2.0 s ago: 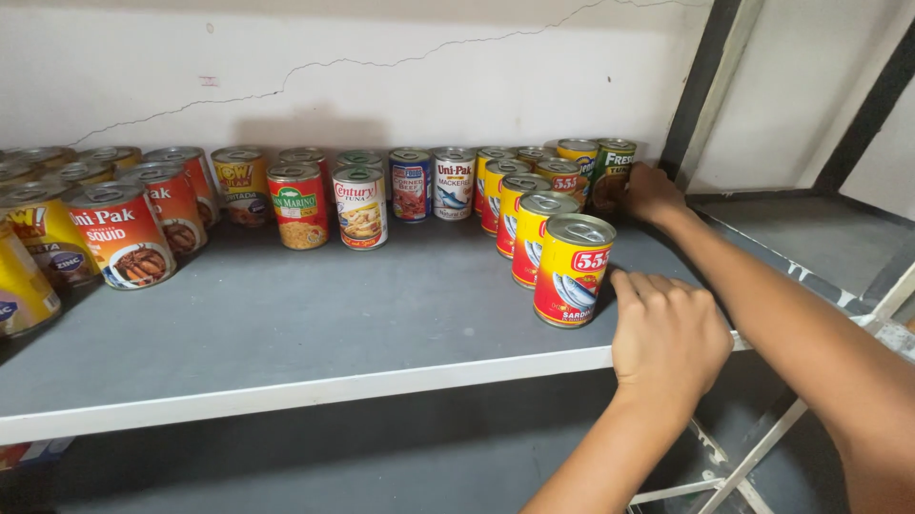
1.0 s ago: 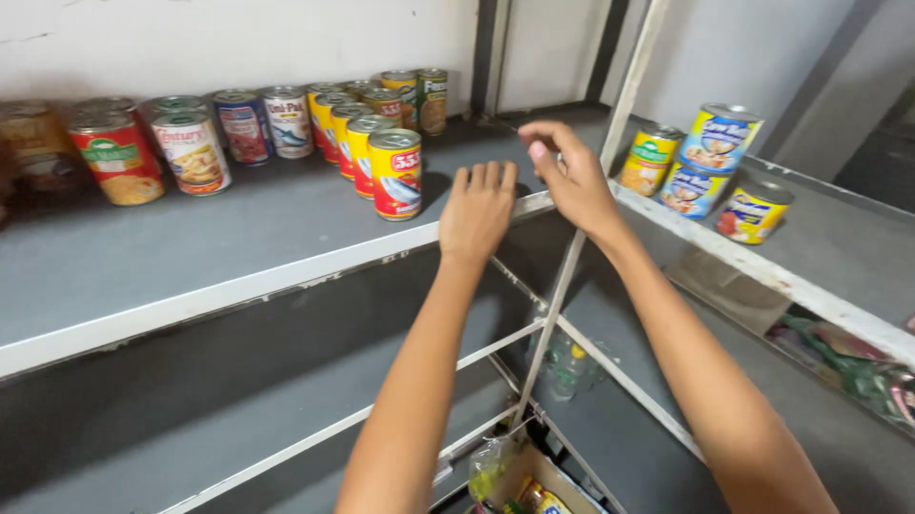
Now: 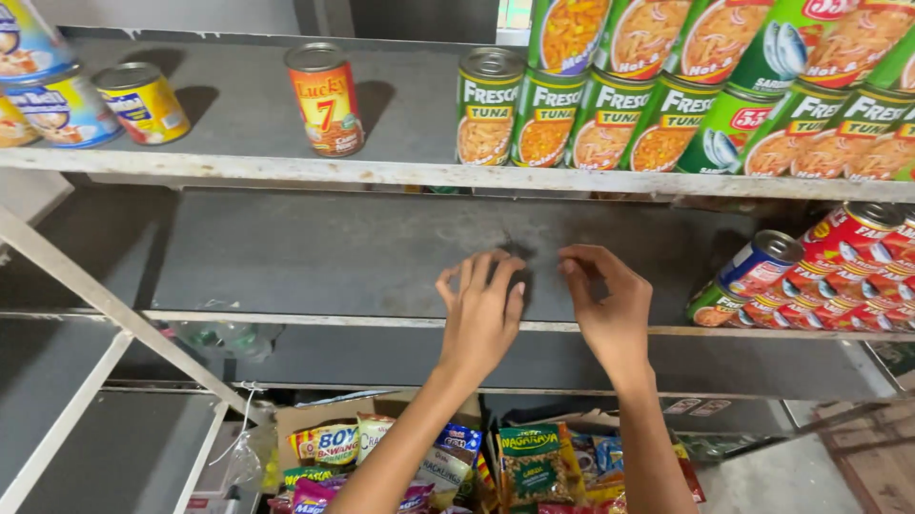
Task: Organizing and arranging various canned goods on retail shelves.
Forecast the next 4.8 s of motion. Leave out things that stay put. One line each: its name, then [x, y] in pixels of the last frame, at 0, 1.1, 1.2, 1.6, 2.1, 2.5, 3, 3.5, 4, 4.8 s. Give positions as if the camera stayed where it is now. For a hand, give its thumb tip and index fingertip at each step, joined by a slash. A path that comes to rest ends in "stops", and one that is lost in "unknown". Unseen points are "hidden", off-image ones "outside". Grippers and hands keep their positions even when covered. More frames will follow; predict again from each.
green Fresca tuna can: [488, 109] [505, 150] [507, 173] [398, 231] [64, 288] outside outside outside outside outside
left hand: [517, 292]/[520, 269] [491, 184]/[450, 96] [477, 205]/[468, 131] [413, 272]/[358, 180] [105, 311]/[50, 255] outside outside outside outside outside
right hand: [568, 264]/[565, 252] [501, 198]/[556, 123] [483, 199]/[542, 118] [388, 254]/[397, 221] [161, 339]/[152, 240] outside outside outside outside outside

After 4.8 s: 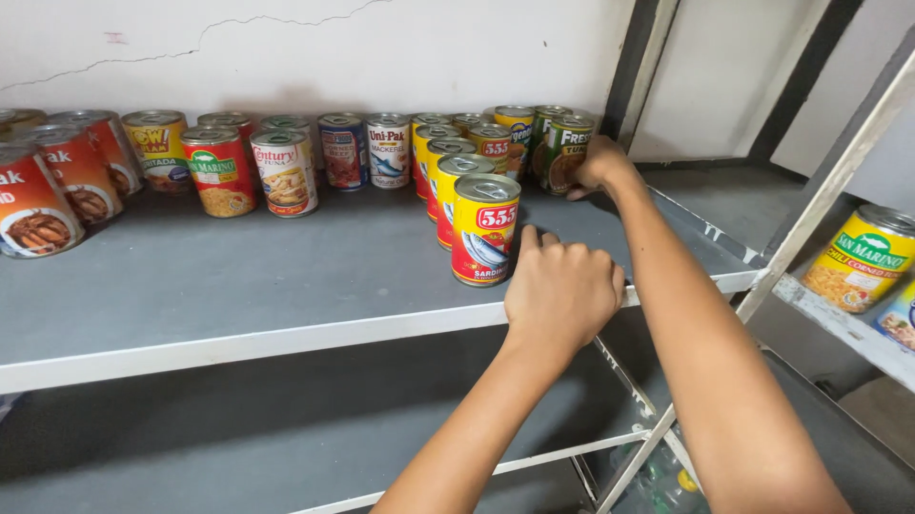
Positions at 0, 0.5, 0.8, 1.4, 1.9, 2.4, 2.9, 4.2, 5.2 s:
left hand: [615, 269]/[584, 286] [622, 270]/[586, 281] [617, 265]/[587, 285] [696, 348]/[750, 304] unknown
right hand: [562, 178]/[559, 166] [591, 175]/[607, 152] [663, 256]/[649, 238] outside unknown

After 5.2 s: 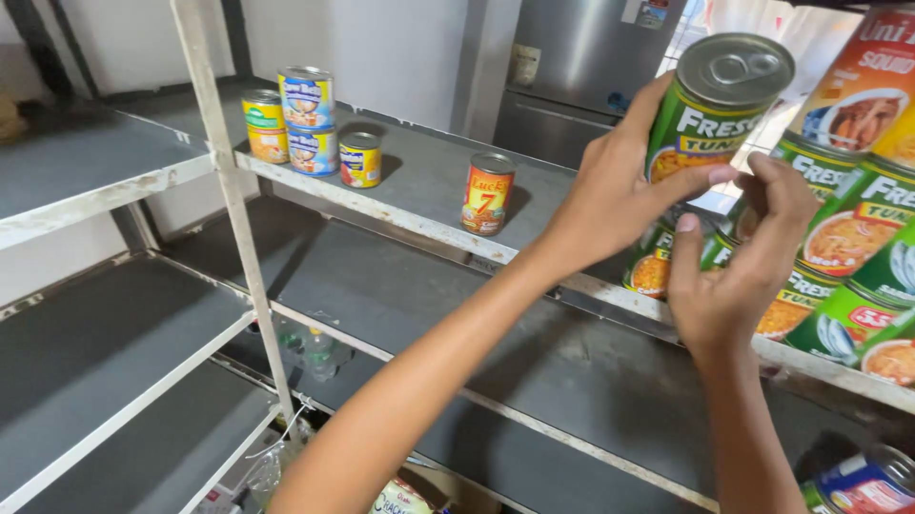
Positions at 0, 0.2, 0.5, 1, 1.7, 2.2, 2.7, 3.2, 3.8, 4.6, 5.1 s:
green Fresca tuna can: [711, 121] [629, 149] [476, 158] [208, 196] [124, 116] [94, 121] [73, 105] [61, 99] [69, 98] [24, 96] [24, 96]
left hand: [723, 169]/[679, 74] [647, 200]/[594, 109] [497, 203]/[449, 128] [227, 192]/[186, 126] [66, 168]/[30, 124] [78, 172]/[54, 159] [87, 173]/[23, 144] [68, 168]/[35, 158] [75, 164]/[15, 133] [115, 175]/[110, 158] [408, 225]/[411, 196]
right hand: [698, 209]/[754, 171] [592, 203]/[667, 152] [447, 194]/[481, 144] [204, 234]/[220, 190] [96, 140]/[118, 99] [72, 143]/[96, 110] [71, 138]/[86, 115] [60, 131]/[71, 112] [79, 141]/[109, 123] [181, 197]/[164, 146] [418, 246]/[418, 209]

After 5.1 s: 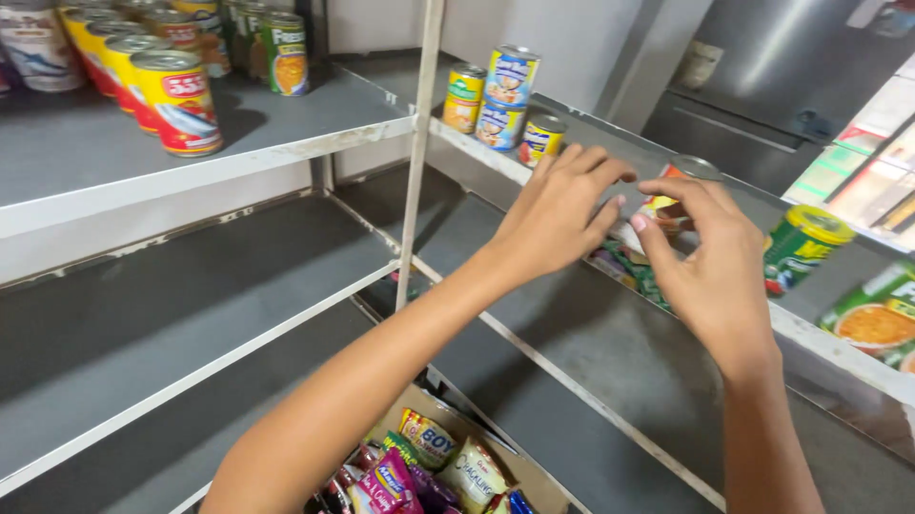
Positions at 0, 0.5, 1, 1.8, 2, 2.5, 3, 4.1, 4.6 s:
green Fresca tuna can: [875, 314] [875, 314] outside outside outside [759, 342] [627, 227] [342, 36] [313, 45]
left hand: [619, 204]/[630, 176] [900, 299]/outside outside [894, 345]/outside [882, 349]/outside [738, 388]/[741, 292] [632, 254]/[608, 191] [378, 78]/[338, 11] [338, 83]/[312, 59]
right hand: [634, 225]/[642, 190] outside outside [905, 339]/outside [867, 331]/outside [753, 361]/[766, 331] [630, 262]/[641, 214] [356, 93]/[374, 69] [337, 97]/[347, 67]

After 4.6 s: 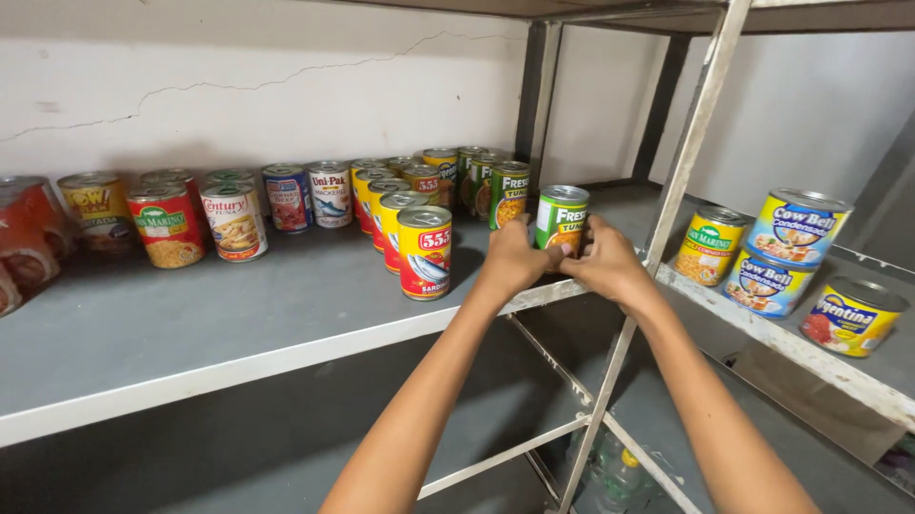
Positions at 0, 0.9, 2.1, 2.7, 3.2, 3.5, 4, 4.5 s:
green Fresca tuna can: [560, 224] [540, 208] stops
left hand: [566, 248]/[541, 223] [545, 261]/[519, 220] [599, 280]/[597, 261] outside unknown
right hand: [559, 259]/[572, 228] [533, 235]/[550, 227] [608, 297]/[618, 263] outside unknown

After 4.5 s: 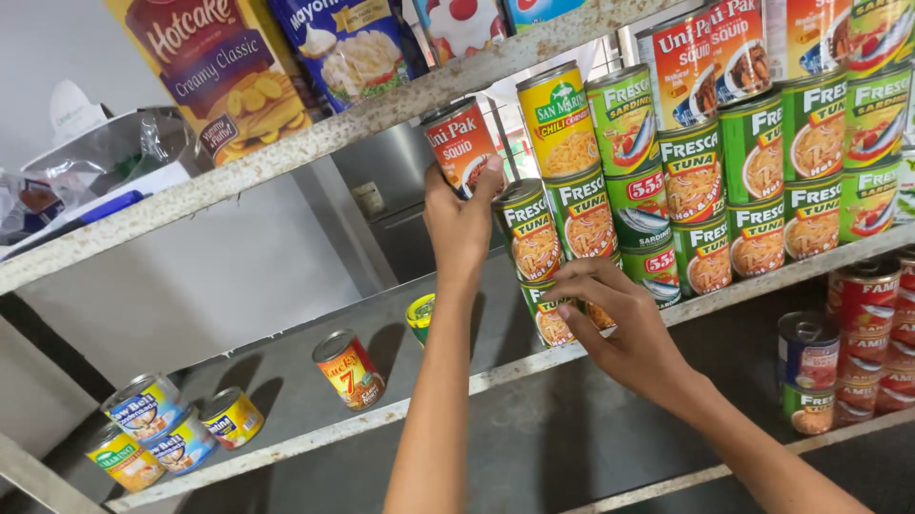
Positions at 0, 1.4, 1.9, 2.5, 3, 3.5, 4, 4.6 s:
orange Uni-Pak squid can: [463, 147] outside hidden hidden hidden hidden hidden hidden
left hand: [493, 159]/[469, 159] outside outside unknown
right hand: [561, 306]/[551, 292] outside/[181, 473] outside unknown

